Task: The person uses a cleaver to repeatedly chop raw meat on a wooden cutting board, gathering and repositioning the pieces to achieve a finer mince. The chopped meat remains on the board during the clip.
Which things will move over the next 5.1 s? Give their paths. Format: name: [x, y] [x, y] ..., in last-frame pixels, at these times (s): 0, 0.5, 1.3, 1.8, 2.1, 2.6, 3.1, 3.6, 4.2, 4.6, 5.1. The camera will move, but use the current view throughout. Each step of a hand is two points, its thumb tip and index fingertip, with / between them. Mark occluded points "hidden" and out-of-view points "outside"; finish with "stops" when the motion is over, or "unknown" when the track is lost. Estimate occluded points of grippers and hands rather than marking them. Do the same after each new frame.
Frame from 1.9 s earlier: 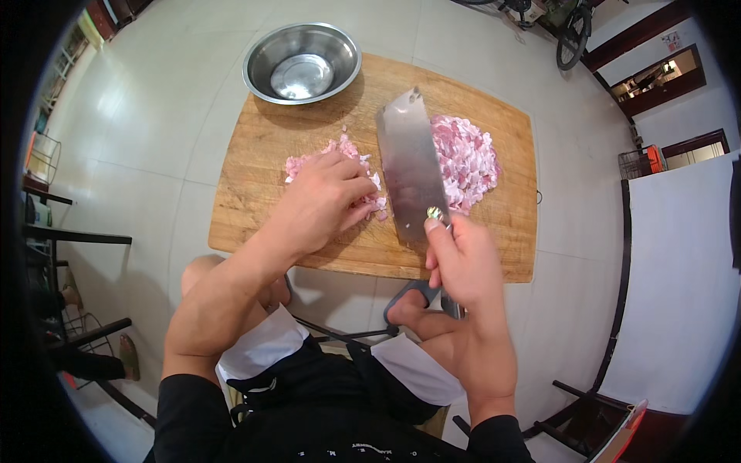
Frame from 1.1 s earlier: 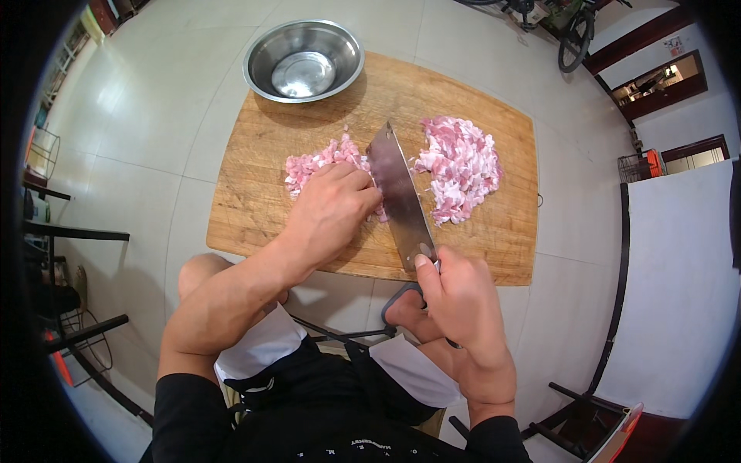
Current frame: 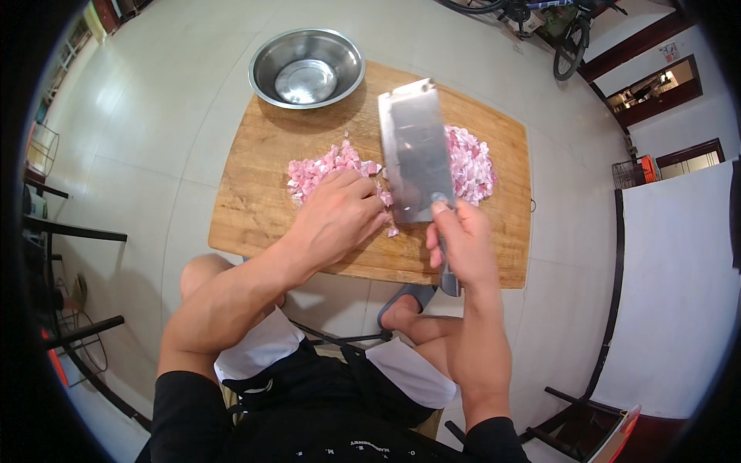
steel cleaver: [417, 156] [429, 179] [379, 159] [416, 153] [444, 151] [494, 153] [492, 154] [453, 154] [429, 185] [429, 196] [429, 199]
pile of finely diced meat: [328, 174] [328, 174] [333, 170] [339, 180] [341, 185] [330, 176] stops
small clump of fatty meat: hidden hidden hidden hidden hidden hidden [425, 166] [403, 193] [409, 195] stops
left hand: [382, 220]/[375, 212] [395, 231]/[387, 208] [366, 197]/[363, 181] [352, 180]/[355, 170] [363, 169]/[365, 157] [400, 168]/[403, 158] [417, 177]/[421, 166] [381, 206]/[385, 197] [387, 219]/[405, 200] [387, 219]/[407, 202] [385, 222]/[402, 207]
right hand: [433, 203]/[428, 225] [437, 225]/[441, 246] [384, 210]/[392, 233] [431, 209]/[428, 231] [461, 205]/[452, 221] [500, 203]/[490, 209] [497, 200]/[487, 210] [461, 219]/[459, 232] [444, 243]/[454, 253] [445, 251]/[459, 265] [446, 255]/[456, 265]

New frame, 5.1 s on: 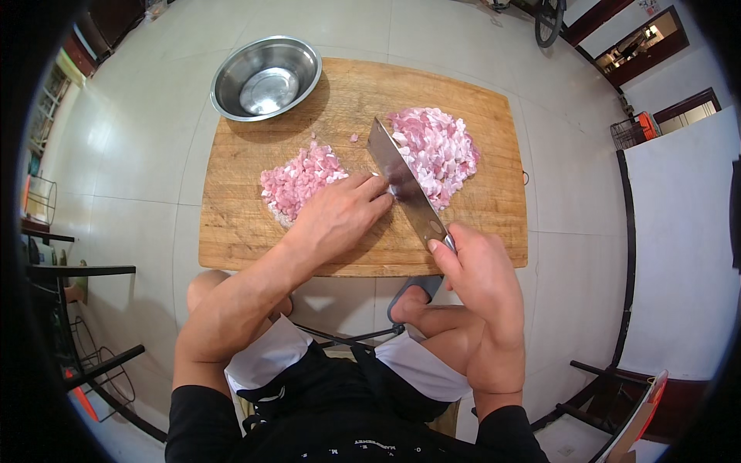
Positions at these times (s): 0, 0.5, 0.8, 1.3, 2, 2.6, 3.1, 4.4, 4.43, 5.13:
steel cleaver: [408, 188] [406, 183] [387, 145] [402, 179] [388, 138] [400, 178] [401, 192] [389, 182] [387, 180] [395, 143]
small clump of fatty meat: [389, 190] [384, 179] [380, 173] [388, 200] [386, 200] [385, 201] hidden hidden hidden [372, 200]
left hand: [368, 217]/[384, 199] [374, 218]/[382, 204] [375, 217]/[386, 204] [376, 207]/[376, 196] [379, 217]/[378, 211] [382, 210]/[378, 198] [376, 214]/[374, 211] [373, 214]/[370, 210] [372, 214]/[368, 209] [359, 216]/[370, 201]
right hand: [433, 243]/[447, 252] [430, 239]/[447, 254] [409, 201]/[427, 215] [424, 231]/[438, 248] [401, 185]/[412, 203] [423, 232]/[437, 247] [421, 244]/[435, 258] [414, 237]/[428, 253] [411, 234]/[425, 249] [409, 181]/[414, 202]

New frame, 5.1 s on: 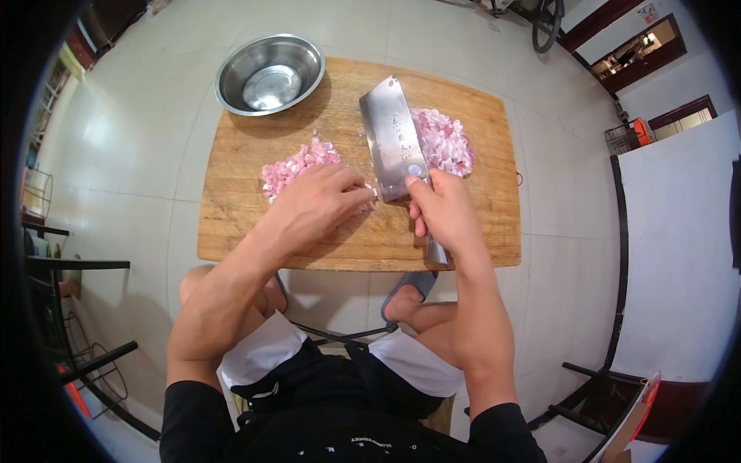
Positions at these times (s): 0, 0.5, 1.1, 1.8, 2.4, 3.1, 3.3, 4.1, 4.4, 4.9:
steel cleaver: [394, 141] [394, 176] [388, 178] [392, 146] [388, 184] [384, 140] [391, 157] [373, 160] [382, 136] [391, 178]
small clump of fatty meat: [370, 197] [375, 193] [374, 196] [376, 190] [375, 192] [370, 183] [369, 181] [371, 190] stops
left hand: [357, 212]/[369, 197] [360, 201]/[368, 186] [364, 203]/[364, 196] [368, 200]/[370, 183] [368, 203]/[365, 198] [366, 201]/[365, 187] [364, 203]/[365, 193] [363, 211]/[361, 206] [364, 219]/[369, 206] [357, 212]/[361, 201]
right hand: [407, 178]/[410, 200] [418, 226]/[431, 239] [411, 229]/[428, 245] [410, 202]/[421, 221] [411, 238]/[424, 252] [400, 194]/[409, 209] [410, 217]/[424, 234] [395, 212]/[409, 229] [394, 182]/[399, 198] [412, 229]/[426, 245]

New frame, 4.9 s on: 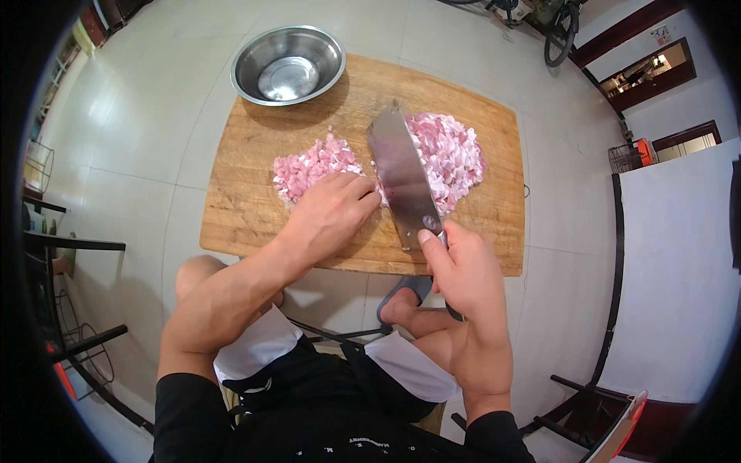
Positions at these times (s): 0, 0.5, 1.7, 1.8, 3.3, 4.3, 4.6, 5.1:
steel cleaver: [405, 181] [395, 187] [397, 182] [390, 173] [394, 190] [404, 137] [396, 176] [394, 186]
left hand: [367, 212]/[372, 201] [370, 213]/[366, 209] [369, 189]/[369, 182] [369, 191]/[368, 185] [367, 186]/[364, 181] [363, 199]/[363, 189] [364, 197]/[364, 186] [369, 198]/[368, 190]
right hand: [422, 233]/[434, 250] [414, 241]/[426, 256] [416, 231]/[427, 246] [410, 225]/[423, 240] [415, 240]/[427, 259] [415, 182]/[416, 206] [412, 226]/[423, 242] [414, 239]/[424, 254]

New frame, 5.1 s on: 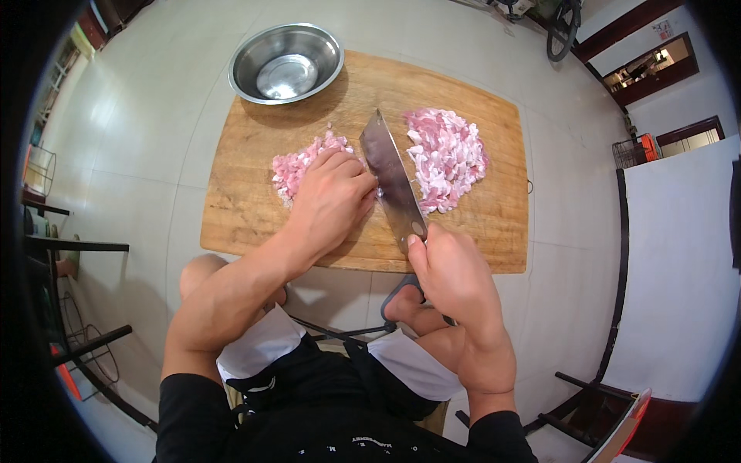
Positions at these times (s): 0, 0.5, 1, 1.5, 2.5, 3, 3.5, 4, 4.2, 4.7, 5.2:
steel cleaver: [394, 183] [381, 158] [400, 130] [386, 181] [388, 173] [391, 153] [418, 132] [405, 140] [413, 137] [414, 140] [414, 149]
small clump of fatty meat: [379, 192] [377, 194] [372, 197] [367, 198] [378, 198] [383, 207] [383, 185] [383, 185] [383, 185] [383, 185] [388, 188]
left hand: [369, 195]/[368, 187] [370, 195]/[368, 190] [362, 185]/[369, 168] [360, 199]/[358, 191] [370, 201]/[367, 194] [372, 207]/[369, 203] [353, 150]/[351, 143] [353, 150]/[353, 141] [358, 148]/[358, 137] [366, 146]/[370, 128] [362, 211]/[387, 189]
right hand: [414, 237]/[425, 252] [401, 210]/[412, 227] [412, 178]/[412, 200] [404, 233]/[414, 255] [410, 225]/[421, 243] [410, 194]/[414, 214] [429, 183]/[427, 201] [419, 193]/[422, 212] [425, 190]/[424, 207] [426, 193]/[425, 210] [427, 204]/[434, 225]

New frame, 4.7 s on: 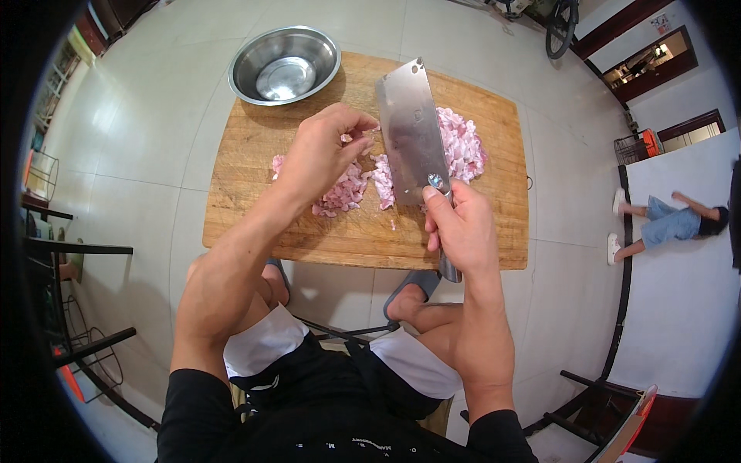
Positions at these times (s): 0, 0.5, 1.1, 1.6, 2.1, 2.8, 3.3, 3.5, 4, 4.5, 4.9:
steel cleaver: [412, 137] [412, 146] [410, 162] [404, 189] [401, 208] [389, 165] [429, 172] [417, 169] [341, 145] [419, 126] [503, 139]
pile of finely diced meat: [326, 181] [326, 181] [326, 181] [326, 181] [326, 181] [326, 181] [326, 181] [326, 181] [325, 173] [337, 169] [322, 174]
left hand: [365, 144]/[369, 127] [362, 209]/[387, 186] [377, 226]/[395, 196] [369, 222]/[372, 212] [362, 221]/[364, 215] [367, 220]/[366, 213] [365, 193]/[359, 177] [361, 205]/[363, 172] [335, 190]/[322, 134] [353, 195]/[321, 127] [377, 205]/[372, 141]
right hand: [425, 189]/[425, 206] [427, 199]/[434, 221] [430, 220]/[448, 240] [430, 243]/[445, 262] [430, 263]/[439, 275] [405, 212]/[409, 229] [439, 221]/[444, 242] [425, 229]/[435, 239] [334, 205]/[350, 202] [436, 205]/[425, 185] [501, 191]/[493, 193]

